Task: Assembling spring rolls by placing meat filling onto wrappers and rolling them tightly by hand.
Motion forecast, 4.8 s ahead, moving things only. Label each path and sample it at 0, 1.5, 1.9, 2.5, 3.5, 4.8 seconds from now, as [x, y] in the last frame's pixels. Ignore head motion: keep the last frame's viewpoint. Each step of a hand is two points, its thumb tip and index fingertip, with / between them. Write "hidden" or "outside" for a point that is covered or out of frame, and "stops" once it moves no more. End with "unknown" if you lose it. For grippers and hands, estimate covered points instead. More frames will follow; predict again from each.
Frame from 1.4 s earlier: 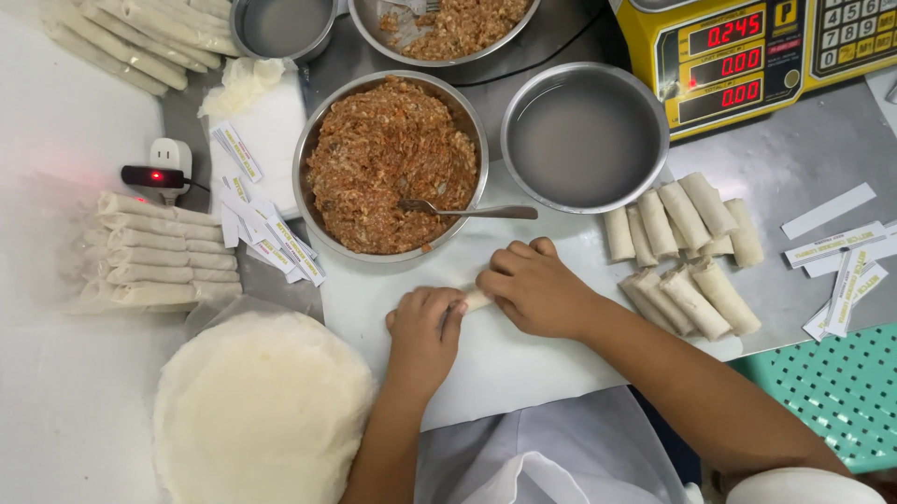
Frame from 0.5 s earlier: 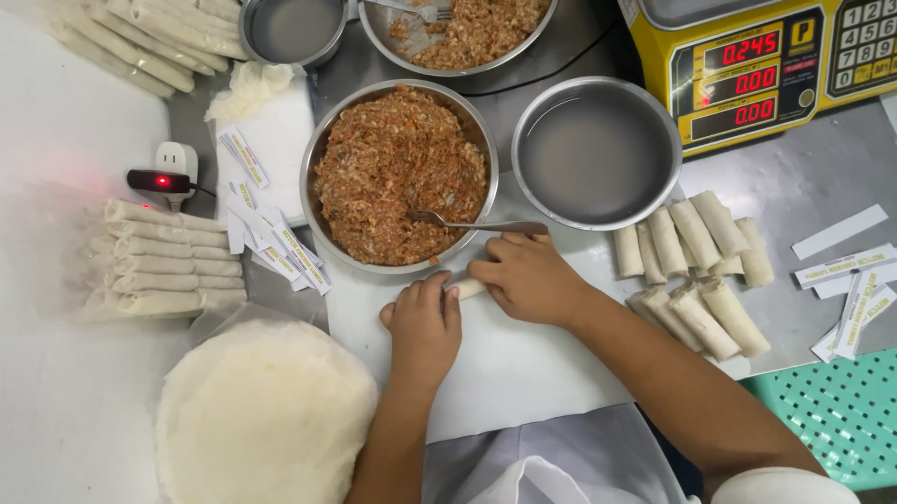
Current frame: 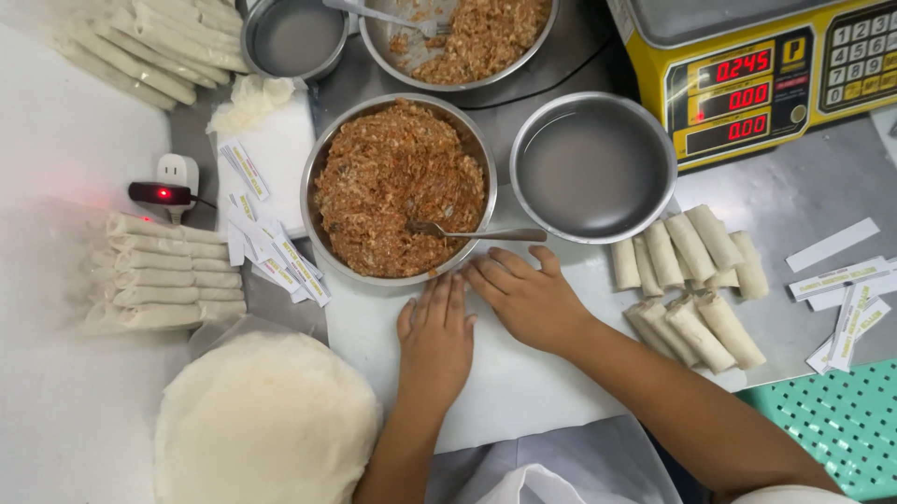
spring roll wrapper with filling: hidden [261, 437] [265, 443] [279, 436] [514, 368] [512, 409]
left hand: [471, 319]/[459, 278] [343, 456]/[328, 439] [259, 478]/[263, 460] [282, 471]/[261, 468] [415, 410]/[419, 383] [442, 458]/[468, 455]
right hand: [493, 288]/[470, 270] [722, 342]/[745, 314] unknown

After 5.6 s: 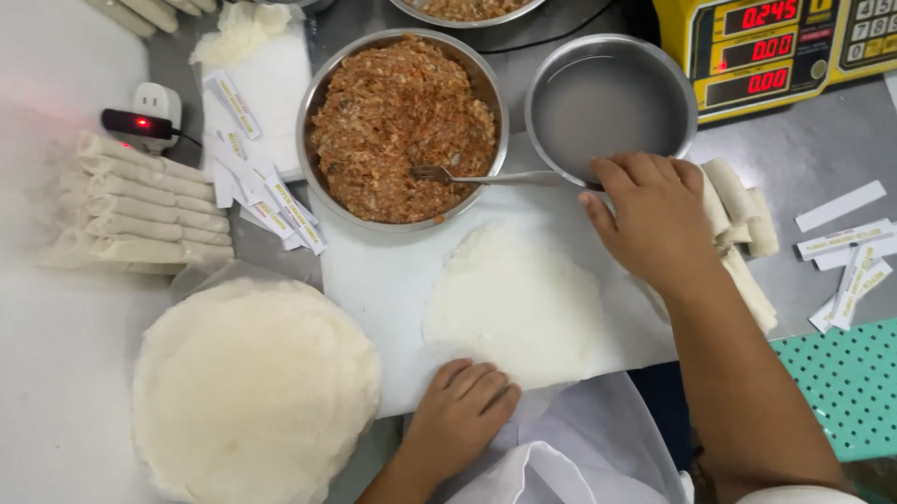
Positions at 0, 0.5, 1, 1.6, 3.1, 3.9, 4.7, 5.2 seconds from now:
spring roll wrapper with filling: [514, 308] [509, 312] [507, 324] [513, 338] [511, 312] stops
metal fork: [485, 179] [485, 179] [485, 179] [485, 179] [465, 101] [583, 354] [612, 362] [542, 240]
left hand: [503, 393]/[513, 394] [499, 424]/[507, 340] [499, 424]/[509, 338] [501, 416]/[509, 336] [501, 410]/[511, 340] [487, 403]/[498, 413] [497, 385]/[507, 408] [499, 388]/[502, 401]
right hand: [589, 200]/[594, 168] [480, 318]/[460, 272] [476, 280]/[460, 237] [476, 288]/[463, 241] [511, 124]/[492, 121] [583, 343]/[607, 350] [616, 355]/[646, 364] [586, 212]/[624, 222]

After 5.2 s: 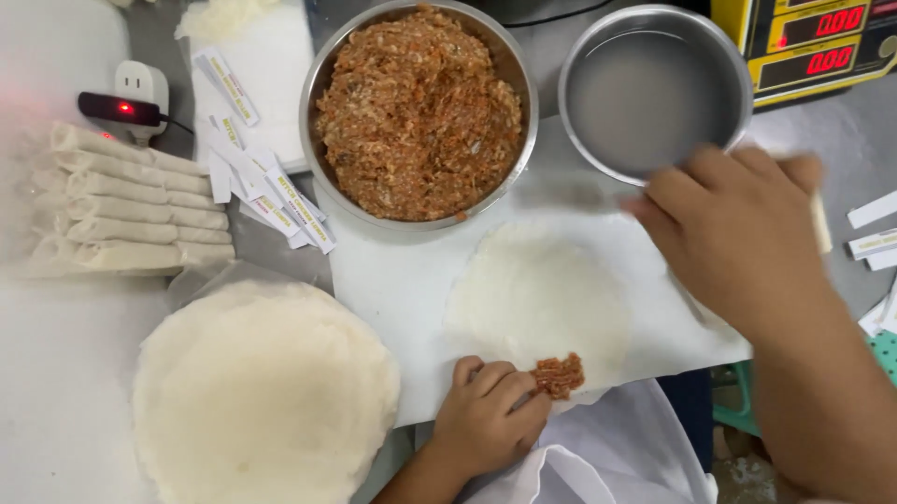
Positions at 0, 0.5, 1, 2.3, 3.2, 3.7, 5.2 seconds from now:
metal fork: [576, 235] [503, 101] [578, 250] [506, 163] [526, 167] stops
portion of meat filling: [558, 375] [558, 375] [558, 375] [558, 375] hidden hidden [549, 338]
left hand: [531, 396]/[534, 410] [530, 394]/[536, 403] [537, 402]/[539, 413] [517, 402]/[526, 404] [551, 368]/[546, 352] [551, 377]/[543, 371] [465, 356]/[476, 347]
right hand: [629, 205]/[673, 217] [508, 97]/[520, 122] [575, 246]/[607, 263] [545, 185]/[499, 153] [571, 366]/[561, 356] [570, 372]/[568, 367] [622, 345]/[610, 336]

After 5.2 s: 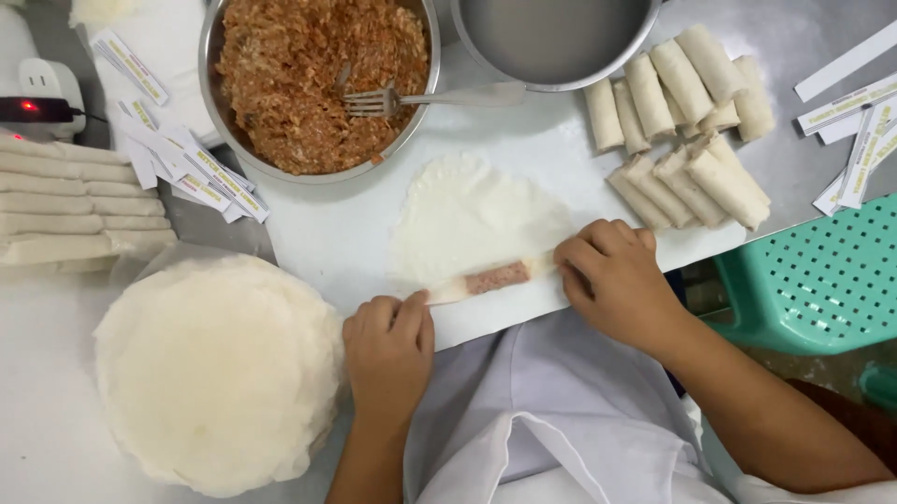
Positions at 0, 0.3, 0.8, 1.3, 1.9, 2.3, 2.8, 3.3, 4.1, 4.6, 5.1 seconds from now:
spring roll wrapper with filling: [485, 245] [491, 234] [479, 230] [468, 231] [474, 228] [477, 242] [471, 243] [473, 236] [465, 226] [459, 210] [457, 216]
left hand: [414, 307]/[423, 296] [464, 291]/[475, 279] [478, 293]/[494, 286] [479, 296]/[489, 295] [480, 300]/[485, 300] [480, 304]/[487, 297] [483, 303]/[478, 300] [485, 304]/[486, 284] [472, 282]/[471, 257] [460, 256]/[460, 237] [453, 237]/[449, 221]
right hand: [574, 274]/[561, 267] [576, 273]/[558, 264] [544, 276]/[527, 275] [526, 288]/[499, 292] [485, 208]/[466, 156] [467, 258]/[432, 216] [454, 240]/[417, 199] [508, 303]/[494, 270] [494, 264]/[490, 251] [482, 238]/[481, 226] [481, 228]/[485, 218]

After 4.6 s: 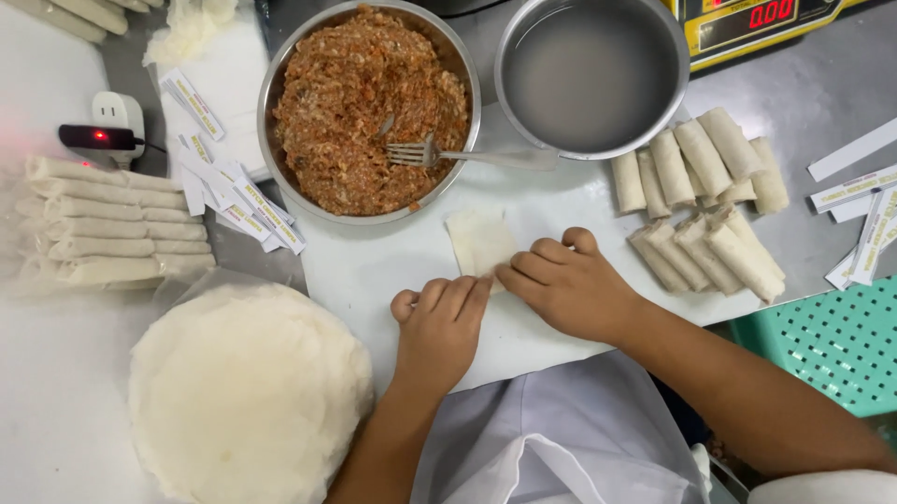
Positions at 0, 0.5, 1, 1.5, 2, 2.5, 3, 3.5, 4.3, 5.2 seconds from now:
spring roll wrapper with filling: [485, 256] [483, 262] [481, 246] [473, 240] [479, 246] [486, 251] [492, 256] [778, 189] hidden hidden
thin round wrapper: hidden hidden hidden hidden hidden hidden hidden hidden [83, 474] [319, 409]
left hand: [484, 300]/[486, 282] [479, 282]/[475, 266] [471, 273]/[472, 248] [456, 245]/[452, 233] [497, 271]/[471, 222] [489, 267]/[472, 218] [491, 348]/[483, 305] [316, 453]/[311, 421] outside [355, 442]/[309, 425]
right hand: [507, 285]/[506, 274] [506, 275]/[510, 265] [502, 257]/[502, 243] [502, 234]/[484, 234] [507, 231]/[472, 209] [506, 245]/[481, 216] [504, 271]/[487, 222] [766, 209]/[789, 181] [657, 260]/[642, 248] [364, 413]/[355, 426]

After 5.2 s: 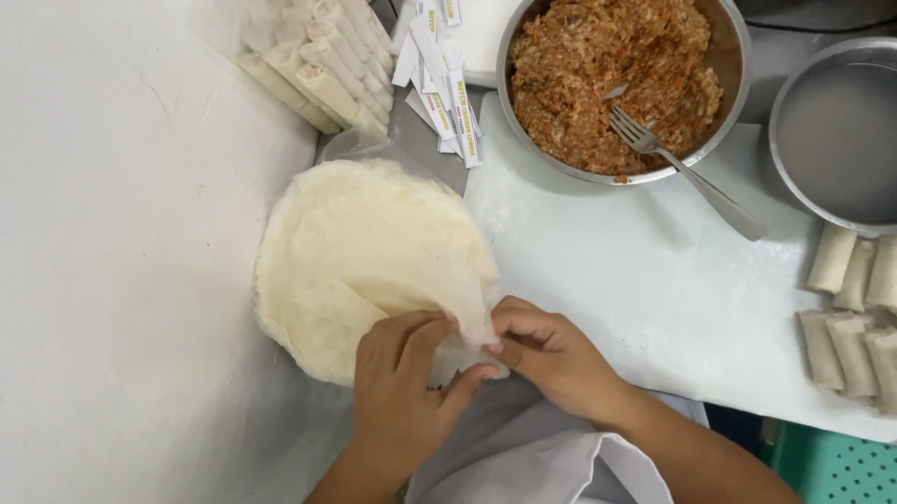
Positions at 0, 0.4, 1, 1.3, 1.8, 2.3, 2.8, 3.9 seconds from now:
thin round wrapper: [455, 315] [508, 347] [695, 373] [687, 437] [702, 364] [684, 424] [631, 345] [607, 305]
thin round wrapper: [428, 297] [425, 314] [387, 275] [367, 275] stops
left hand: [488, 361]/[450, 325] [382, 347]/[379, 351] [393, 291]/[363, 244] [570, 388]/[554, 392] [647, 392]/[631, 385] [604, 402]/[625, 401] [629, 266]/[613, 258] [600, 347]/[568, 268]
right hand: [489, 340]/[474, 347] [565, 331]/[558, 341] [744, 400]/[733, 402] [834, 462]/[803, 470] [698, 430]/[687, 368] [763, 433]/[718, 416] [698, 307]/[680, 288] [581, 286]/[581, 234]

